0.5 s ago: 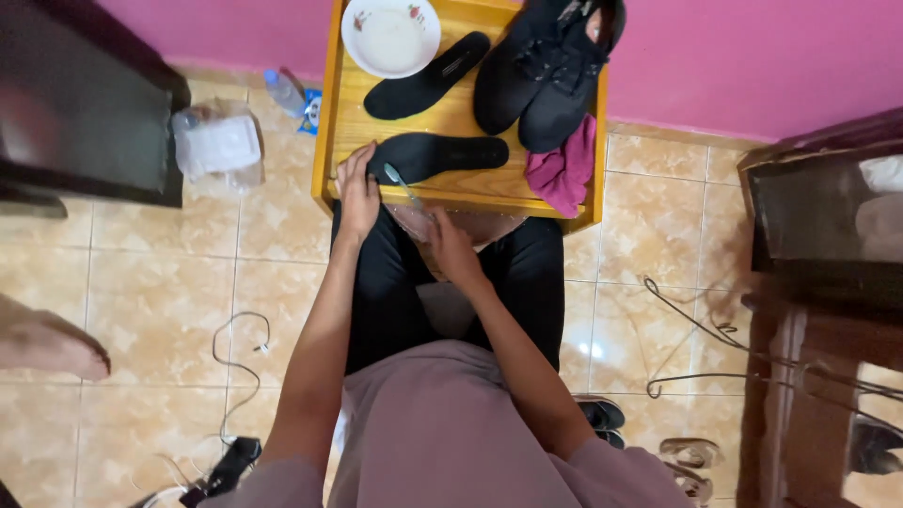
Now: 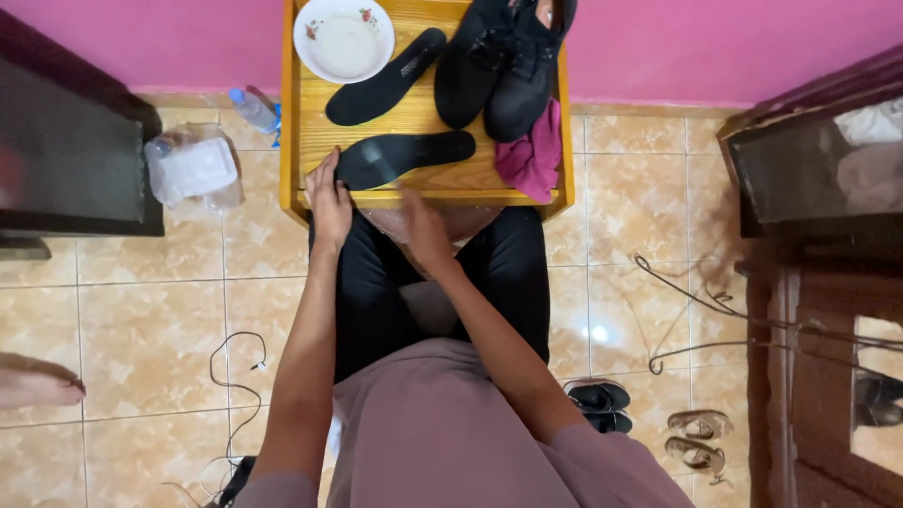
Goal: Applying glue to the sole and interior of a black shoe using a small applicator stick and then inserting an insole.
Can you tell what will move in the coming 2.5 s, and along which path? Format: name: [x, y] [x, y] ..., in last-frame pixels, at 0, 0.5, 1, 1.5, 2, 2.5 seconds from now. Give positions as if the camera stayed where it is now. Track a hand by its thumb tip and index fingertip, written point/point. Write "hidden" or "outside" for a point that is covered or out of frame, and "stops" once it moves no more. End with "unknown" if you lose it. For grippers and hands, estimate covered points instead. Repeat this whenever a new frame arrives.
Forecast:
small toothbrush applicator: [392, 183] [417, 188] [471, 177] [476, 178] [409, 187] [369, 181]
right hand: [401, 209]/[399, 188] [423, 222]/[417, 203] [466, 210]/[469, 193] [474, 212]/[483, 191] [422, 213]/[422, 196] [391, 206]/[392, 198]

